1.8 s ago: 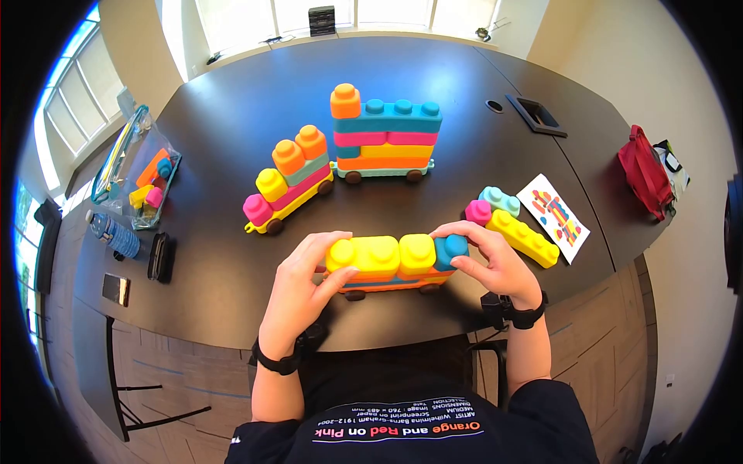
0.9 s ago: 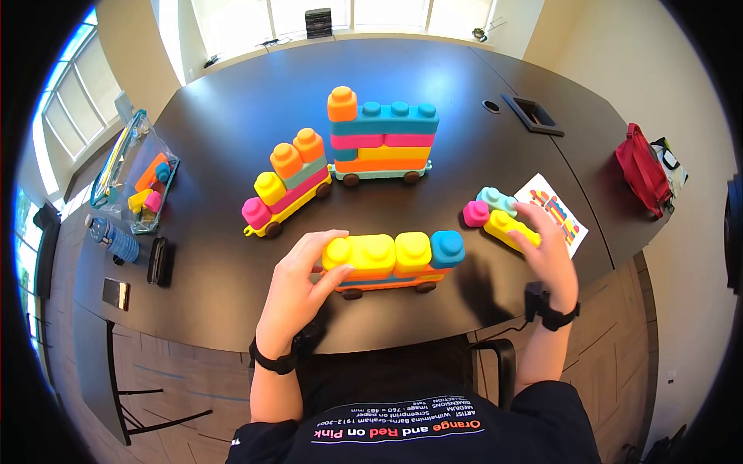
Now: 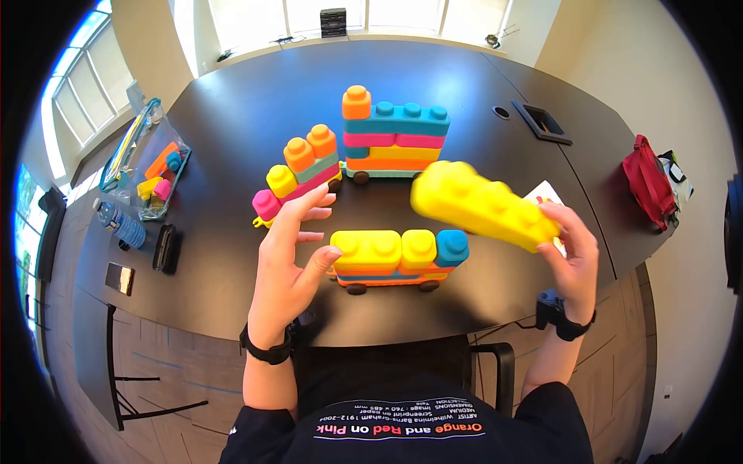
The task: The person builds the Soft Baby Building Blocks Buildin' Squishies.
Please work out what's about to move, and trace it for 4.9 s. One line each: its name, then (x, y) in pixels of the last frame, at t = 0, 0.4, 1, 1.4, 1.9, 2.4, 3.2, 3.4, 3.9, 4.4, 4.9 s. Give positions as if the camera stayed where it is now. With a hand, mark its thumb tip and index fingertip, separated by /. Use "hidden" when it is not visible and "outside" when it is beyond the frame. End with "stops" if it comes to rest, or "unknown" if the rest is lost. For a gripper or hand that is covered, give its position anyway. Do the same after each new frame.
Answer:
long yellow four-stud block: (482, 206) (401, 231) (400, 235) (403, 234) (406, 236) (398, 238) stops
mint two-stud block: (501, 204) (501, 204) (501, 204) (501, 204) (501, 204) (501, 204) (473, 160) (424, 204) (406, 225) stops
left hand: (343, 240)/(326, 183) (343, 236)/(339, 196) (352, 239)/(345, 209) (352, 239)/(345, 208) (362, 242)/(350, 211) stops
right hand: (534, 241)/(541, 207) (460, 249)/(459, 208) (452, 253)/(451, 217) (454, 251)/(451, 214) (453, 250)/(449, 211) (488, 205)/(477, 174) (479, 173)/(488, 142) (438, 216)/(440, 173) (416, 242)/(412, 198) (482, 220)/(482, 191) (486, 218)/(486, 180)

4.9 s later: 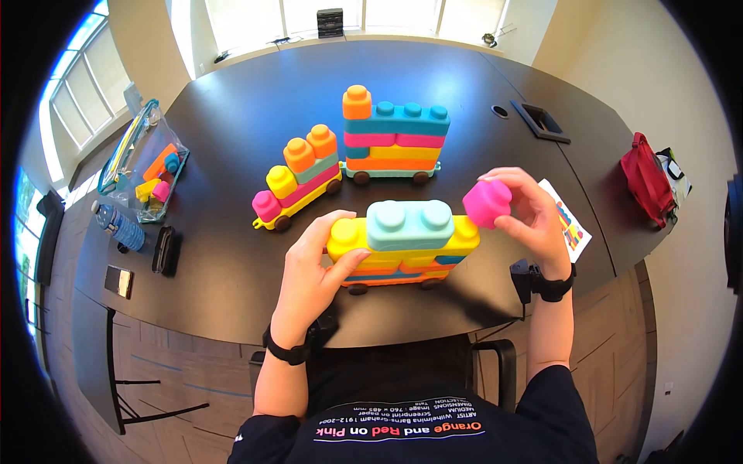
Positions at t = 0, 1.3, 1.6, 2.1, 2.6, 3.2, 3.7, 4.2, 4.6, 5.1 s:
long yellow four-stud block: (402, 254) (461, 228) (532, 181) (506, 159) stops
mint two-stud block: (409, 225) (495, 209) (558, 170) (516, 140) stops
pink single-stud block: (486, 203) (543, 221) (592, 199) (551, 163) stops
orange-based toy wagon with stacked blocks: (396, 270) (452, 245) (511, 196) (493, 177) (489, 178) (487, 182) stops
left hand: (368, 247)/(349, 214) (380, 242)/(377, 199) (304, 173)/(290, 125) (292, 183)/(286, 143) (289, 185)/(282, 144) (286, 191)/(279, 146) (145, 248)/(121, 232) (95, 329)/(86, 319) (96, 334)/(90, 328) (97, 335)/(90, 325)
right hand: (489, 218)/(488, 179) (477, 261)/(482, 214) (529, 223)/(540, 191) (513, 198)/(517, 174) (507, 201)/(511, 178) (507, 207)/(509, 183) (618, 223)/(622, 208) (666, 293)/(662, 279) (663, 286)/(656, 274) (661, 282)/(655, 269)

